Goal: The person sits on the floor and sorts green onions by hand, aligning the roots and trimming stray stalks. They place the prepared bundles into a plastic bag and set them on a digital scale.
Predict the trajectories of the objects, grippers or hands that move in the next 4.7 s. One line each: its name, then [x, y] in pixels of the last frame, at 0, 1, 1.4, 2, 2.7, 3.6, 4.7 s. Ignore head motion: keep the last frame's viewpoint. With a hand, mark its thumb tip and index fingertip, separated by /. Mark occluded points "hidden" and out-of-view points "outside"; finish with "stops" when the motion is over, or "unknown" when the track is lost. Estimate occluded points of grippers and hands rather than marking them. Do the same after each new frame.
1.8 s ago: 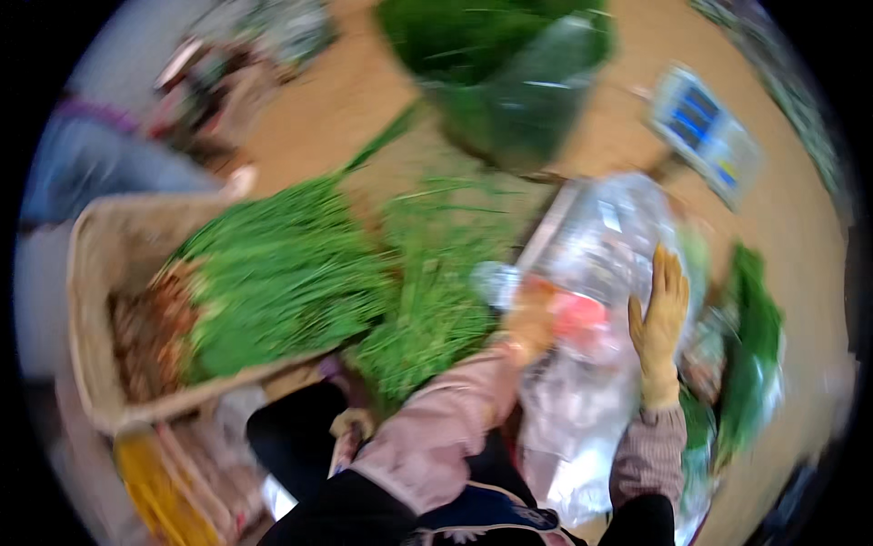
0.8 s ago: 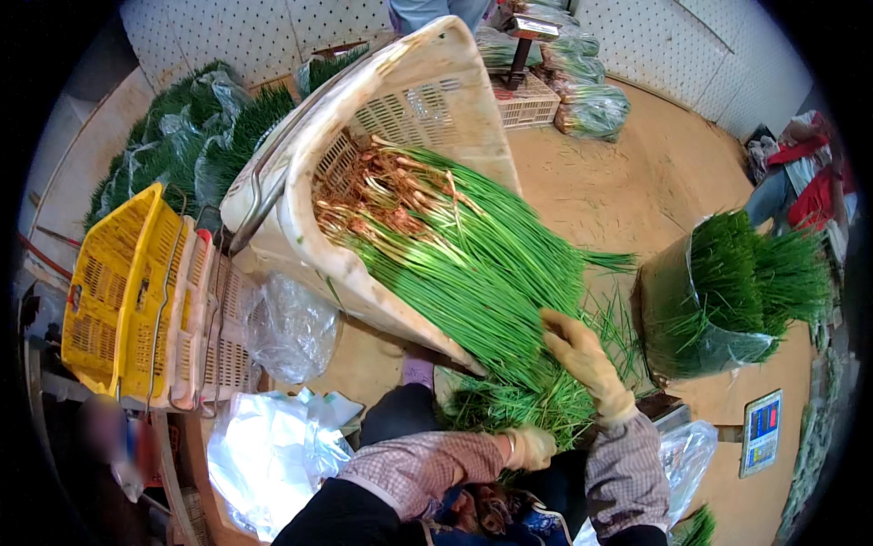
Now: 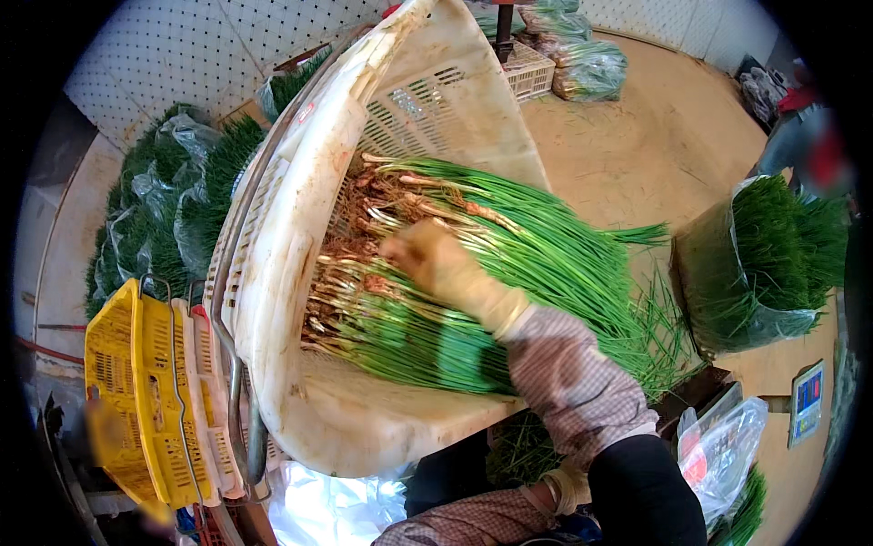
bunch of green onions: hidden [513, 283] [529, 300] [655, 419] [570, 417] [558, 451] [560, 432]
left hand: [598, 482]/[591, 471] [598, 460]/[591, 449] [602, 464]/[595, 451] [643, 481]/[636, 467] [553, 454]/[582, 442] [558, 512]/[566, 506] [556, 504]/[559, 489]
right hand: [398, 258]/[399, 242] [415, 288]/[428, 265] [427, 279]/[441, 238] [637, 322]/[631, 292] [557, 506]/[552, 483] [578, 491]/[580, 477] [571, 464]/[572, 455]

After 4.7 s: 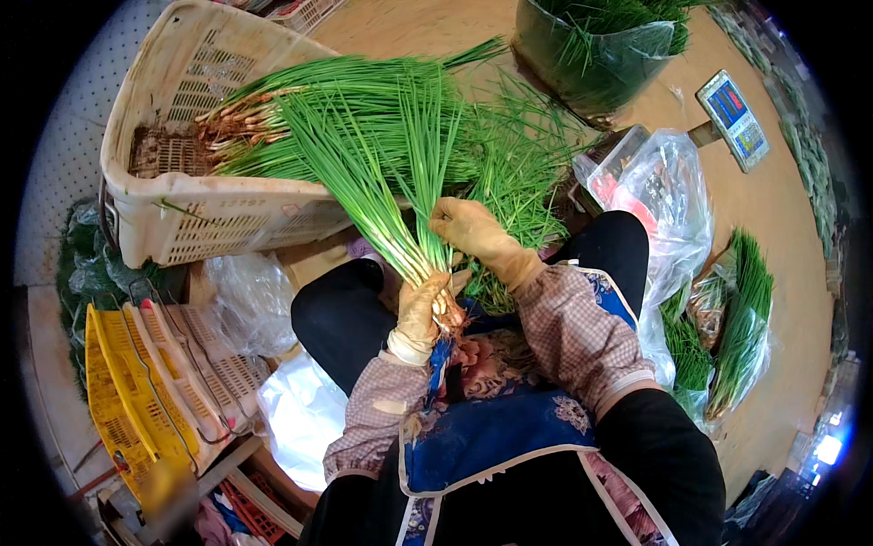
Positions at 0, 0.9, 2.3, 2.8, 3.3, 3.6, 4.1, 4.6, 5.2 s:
bunch of green onions: [396, 198] [384, 195] [389, 199] [392, 195] [393, 198] [401, 194] [433, 187] stops
left hand: [444, 275]/[442, 260] [436, 278]/[436, 268] [428, 273]/[452, 259] [439, 275]/[447, 268] [443, 284]/[455, 275] [453, 273]/[452, 261] [443, 267]/[453, 253] [459, 278]/[464, 268] [429, 256]/[451, 252]
right hand: [431, 225]/[437, 223] [408, 231]/[411, 221] [578, 147]/[571, 152] [408, 218]/[417, 210] [483, 155]/[479, 156] [456, 235]/[463, 231] [444, 239]/[439, 241] [440, 254]/[433, 239] [454, 226]/[444, 215]

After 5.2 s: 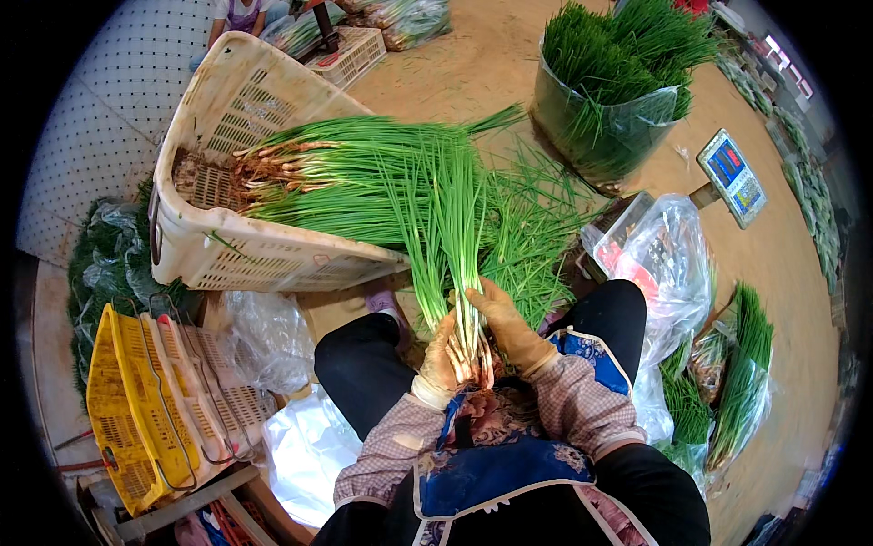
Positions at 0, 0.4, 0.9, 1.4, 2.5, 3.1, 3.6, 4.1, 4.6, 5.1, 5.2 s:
bunch of green onions: [447, 257] [444, 237] [459, 257] [467, 251] [471, 263] [464, 252] [468, 247] [471, 252] [452, 256] [425, 249] [433, 250]
left hand: [445, 316]/[465, 314] [464, 331]/[473, 323] [475, 334]/[479, 325] [477, 343]/[480, 332] [471, 344]/[473, 335] [466, 346]/[469, 338] [467, 341]/[467, 333] [465, 347]/[466, 336] [457, 351]/[463, 336] [432, 363]/[445, 344] [434, 368]/[451, 349]
right hand: [469, 291]/[460, 280] [473, 301]/[453, 291] [498, 253]/[496, 252] [492, 210]/[500, 218] [440, 248]/[448, 254] [535, 141]/[540, 150] [484, 162]/[495, 150] [504, 184]/[513, 187] [636, 83]/[629, 86] [550, 182]/[552, 152] [546, 162]/[544, 127]

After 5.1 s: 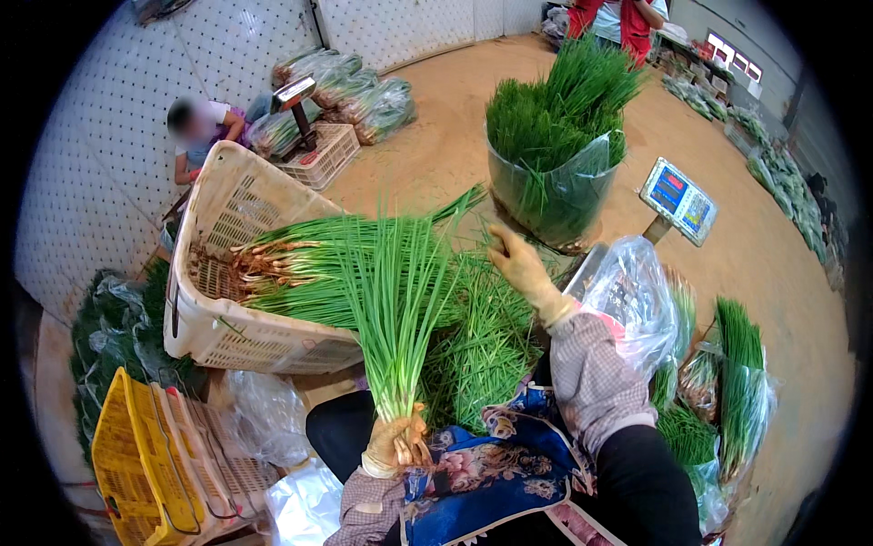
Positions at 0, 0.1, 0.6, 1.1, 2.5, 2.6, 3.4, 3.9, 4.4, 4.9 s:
bunch of green onions: [396, 328] [402, 328] [408, 335] [400, 331] [593, 283] [593, 283] [598, 267] stops
left hand: [404, 421]/[418, 405] [407, 425]/[422, 409] [411, 427]/[426, 412] [430, 389]/[433, 376] [568, 324]/[577, 301] [568, 323]/[577, 302] [461, 352]/[460, 345] [460, 370]/[457, 369] stops
right hand: [493, 257]/[493, 229] [487, 240]/[482, 209] [499, 224]/[499, 216] [439, 377]/[447, 338] [621, 311]/[635, 290] [620, 312]/[636, 291] [506, 300]/[504, 282] [377, 328]/[358, 274] [373, 303]/[349, 272] [441, 282]/[420, 261]

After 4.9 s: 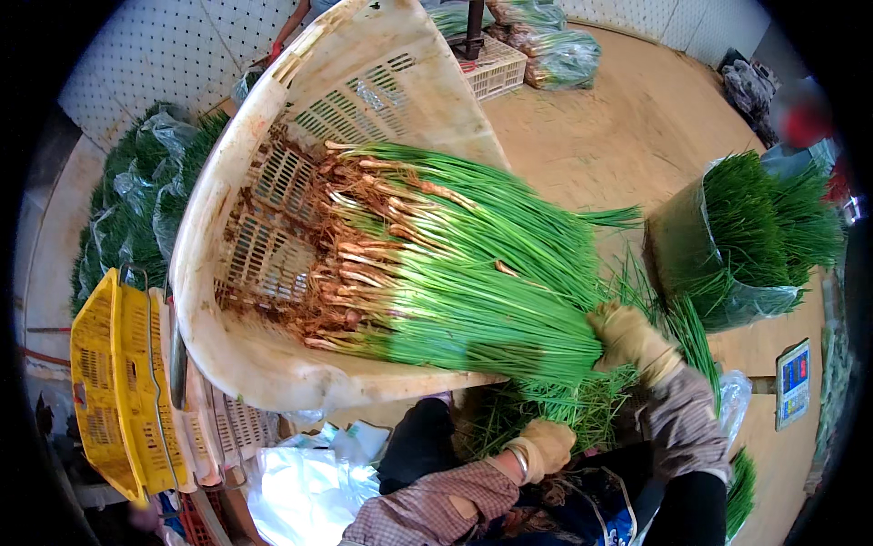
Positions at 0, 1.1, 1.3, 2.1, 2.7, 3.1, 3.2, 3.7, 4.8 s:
bunch of green onions: [457, 246] [455, 220] [474, 224] [616, 274] [513, 313] [518, 318] [550, 311] [560, 366] [527, 393]
bunch of green onions: [450, 232] [451, 207] [471, 211] [623, 356] [484, 319] [476, 323] [500, 329] [512, 354] [512, 354]
left hand: [565, 454]/[556, 446] [563, 454]/[560, 448] [564, 453]/[561, 444] [540, 360]/[595, 351] [476, 390]/[510, 371] [489, 390]/[496, 364] [474, 392]/[495, 363] [536, 466]/[547, 451] [531, 474]/[545, 469]
right hand: [598, 351]/[586, 307] [384, 220]/[391, 205] [376, 201]/[376, 196] [563, 401]/[574, 354] [544, 431]/[545, 380] [528, 405]/[521, 383] [558, 402]/[548, 380] [544, 462]/[568, 422] [573, 447]/[567, 450]

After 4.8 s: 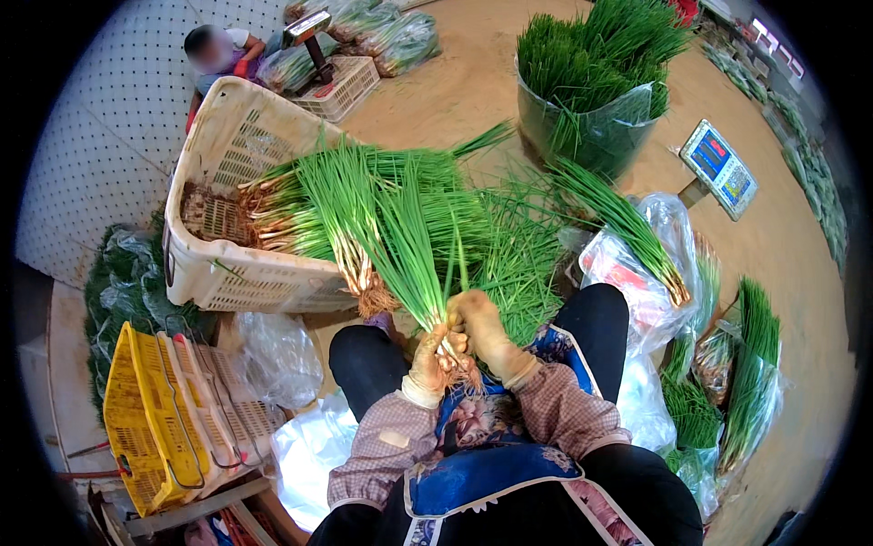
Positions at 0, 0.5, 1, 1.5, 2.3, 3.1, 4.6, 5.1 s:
right hand: [463, 293]/[461, 299] [439, 305]/[449, 306] [441, 301]/[447, 304] [482, 257]/[481, 264] [447, 285]/[460, 272] [454, 270]/[456, 278] [426, 292]/[436, 291] [430, 289]/[438, 294]

